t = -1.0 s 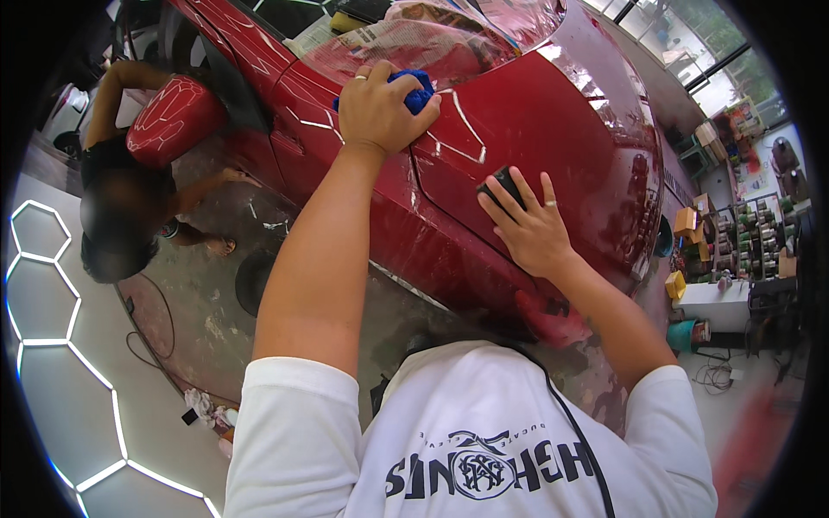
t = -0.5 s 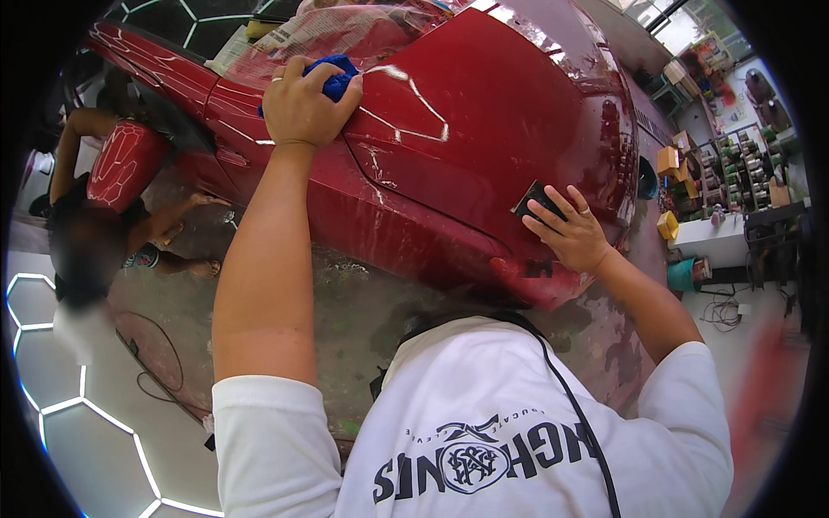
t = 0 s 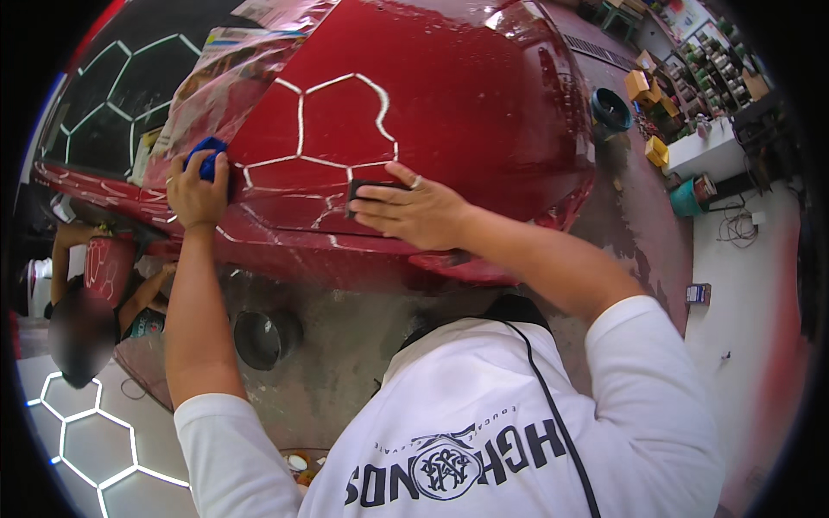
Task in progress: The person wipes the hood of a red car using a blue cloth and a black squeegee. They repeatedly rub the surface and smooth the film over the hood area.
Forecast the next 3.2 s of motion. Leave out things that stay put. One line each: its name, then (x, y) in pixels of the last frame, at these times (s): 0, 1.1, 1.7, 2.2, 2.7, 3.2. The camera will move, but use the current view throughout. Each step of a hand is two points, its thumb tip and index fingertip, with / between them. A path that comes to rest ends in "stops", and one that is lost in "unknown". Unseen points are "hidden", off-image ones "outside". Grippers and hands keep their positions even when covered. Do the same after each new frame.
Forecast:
blue cloth: (207, 158) (361, 146) (358, 143) (364, 135) (371, 132) (374, 129)
black squeegee: (372, 198) (508, 195) (560, 172) (613, 232) (632, 293) (656, 283)
left hand: (220, 154)/(209, 152) (377, 145)/(360, 141) (377, 142)/(360, 137) (387, 136)/(367, 130) (396, 129)/(374, 124) (400, 128)/(378, 121)
right hand: (402, 229)/(373, 216) (535, 215)/(514, 207) (578, 190)/(562, 181) (615, 235)/(617, 232) (626, 298)/(632, 292) (671, 263)/(674, 271)

